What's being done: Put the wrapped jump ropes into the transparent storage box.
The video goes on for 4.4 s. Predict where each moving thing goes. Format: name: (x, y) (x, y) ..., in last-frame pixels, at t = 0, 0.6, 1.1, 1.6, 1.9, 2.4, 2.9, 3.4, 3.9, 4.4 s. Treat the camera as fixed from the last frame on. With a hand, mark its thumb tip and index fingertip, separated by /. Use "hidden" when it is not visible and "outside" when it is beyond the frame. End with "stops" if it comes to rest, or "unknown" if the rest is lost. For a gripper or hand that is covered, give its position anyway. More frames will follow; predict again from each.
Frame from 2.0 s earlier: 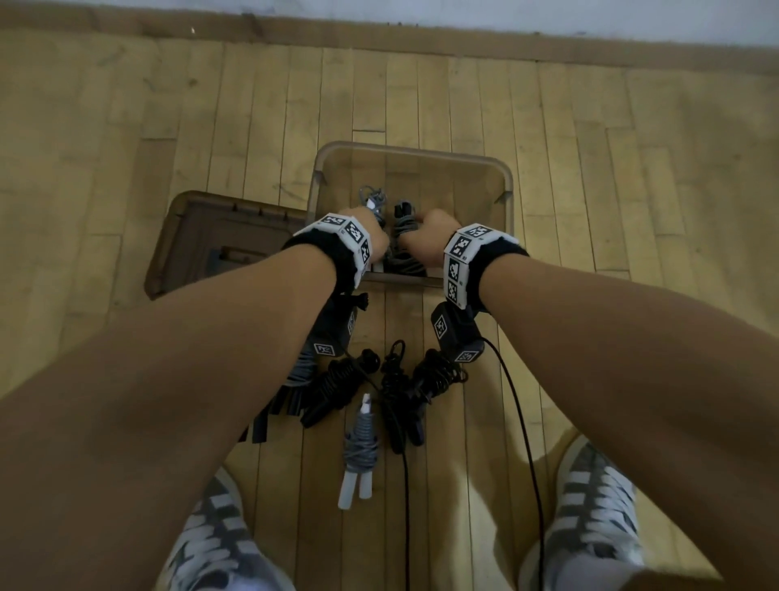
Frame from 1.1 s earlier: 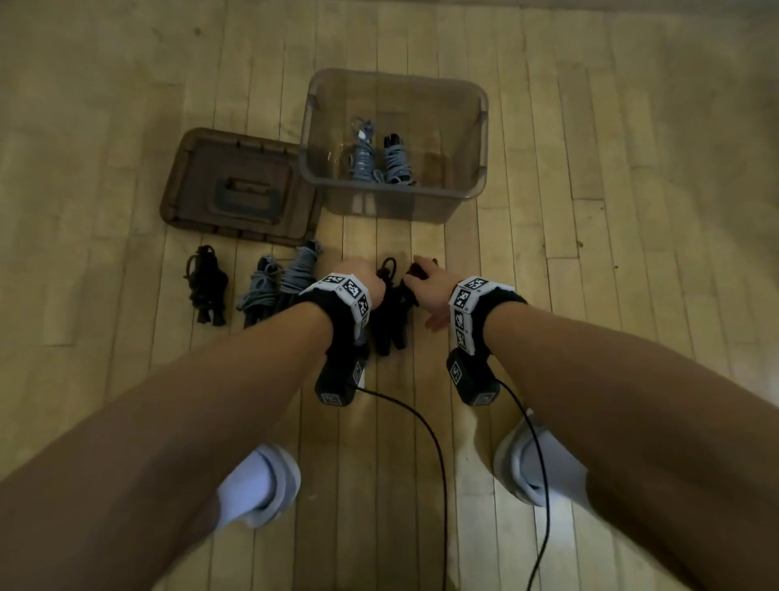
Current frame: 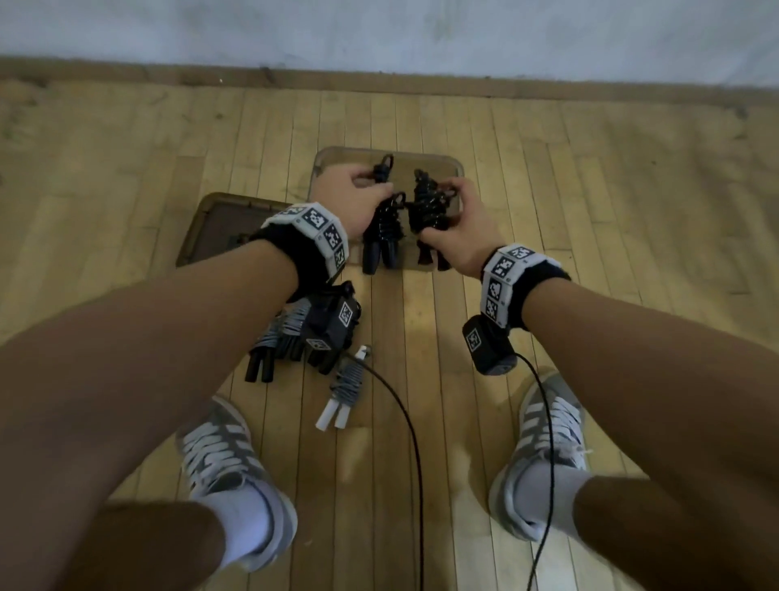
black jump rope with loop: (382, 219) (351, 176) (354, 186) (353, 200) (352, 208) (350, 222) stops
black jump rope: (428, 216) (414, 206) (405, 204) (418, 219) (418, 219) (418, 219) (418, 219) (418, 219) hidden hidden
black jump rope: (336, 329) (336, 329) (336, 329) (336, 329) (336, 329) (336, 329) (351, 320) (356, 254) (391, 186) (399, 220)
gray jump rope with white handles: (346, 388) (346, 388) (346, 388) (346, 388) (346, 388) (346, 388) (361, 369) (388, 279) (429, 202) (427, 217)
left hand: (390, 181)/(378, 169) (353, 169)/(339, 170) (354, 198)/(344, 197) (376, 213)/(365, 208) (373, 204)/(383, 205) (334, 319)/(328, 324) (350, 334)/(333, 312) (369, 260)/(348, 237) (404, 185)/(378, 176) (404, 223)/(383, 223)
right hand: (422, 233)/(441, 186) (412, 214)/(427, 192) (393, 221)/(398, 220) (385, 234)/(391, 239) (389, 232)/(389, 227) (353, 354)/(380, 339) (359, 348)/(365, 360) (377, 259)/(388, 257) (424, 181)/(436, 185) (432, 222)/(438, 218)

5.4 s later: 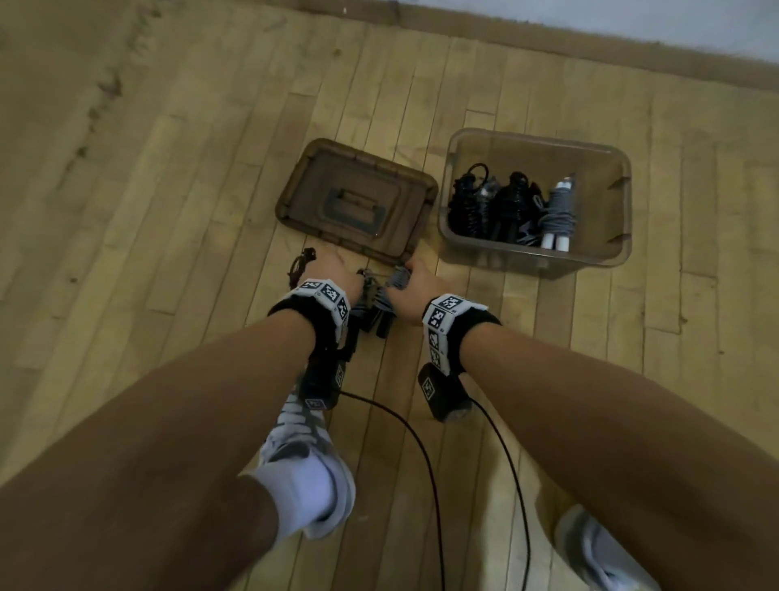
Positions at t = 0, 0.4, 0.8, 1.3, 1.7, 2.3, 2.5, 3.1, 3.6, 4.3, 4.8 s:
gray jump rope with black handles: (363, 299) (361, 291) (368, 266) (512, 147) (499, 180) (492, 190) (485, 201) stops
gray jump rope with black handles: (391, 296) (388, 295) (407, 274) (602, 164) (559, 180) (542, 206) (543, 207) stops
black jump rope: (301, 266) (301, 266) hidden hidden hidden hidden hidden hidden (309, 247) (577, 174) (553, 182)
left hand: (353, 277)/(341, 279) (364, 293)/(354, 288) (371, 250)/(361, 241) (532, 116)/(500, 97) (510, 168)/(486, 152) (494, 190)/(474, 180) (490, 172)/(483, 167) (323, 257)/(308, 249) (320, 261)/(306, 239) (554, 200)/(537, 151) (527, 198)/(516, 177)
right hand: (386, 284)/(404, 264) (375, 295)/(397, 260) (396, 277)/(408, 233) (576, 168)/(645, 116) (538, 199)/(571, 153) (532, 221)/(549, 196) (527, 200)/(552, 172) (353, 264)/(358, 236) (367, 251)/(366, 228) (585, 205)/(570, 185) (547, 207)/(530, 192)

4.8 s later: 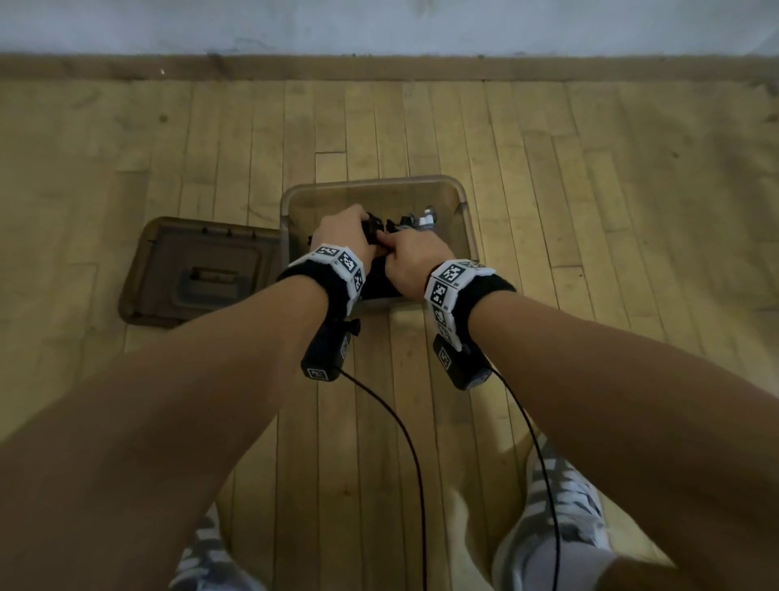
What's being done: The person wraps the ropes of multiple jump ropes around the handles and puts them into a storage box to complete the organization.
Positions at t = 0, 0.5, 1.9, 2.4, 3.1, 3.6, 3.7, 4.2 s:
black jump rope: (374, 238) (310, 284) (310, 284) (310, 284) hidden hidden hidden hidden
translucent brown box lid with handle: (209, 273) (209, 273) (105, 252) (243, 120) (375, 210) (377, 240) (378, 240) (376, 226)
left hand: (378, 242)/(364, 222) (266, 213)/(281, 210) (6, 283)/outside outside/(34, 94) (267, 190)/(260, 172) (290, 228)/(290, 233) (289, 227)/(289, 229) (293, 216)/(282, 217)
right hand: (392, 252)/(377, 237) (301, 205)/(281, 198) (179, 260)/(203, 237) (420, 119)/(387, 119) (469, 231)/(500, 182) (449, 249)/(466, 231) (447, 251)/(465, 234) (438, 240)/(462, 225)

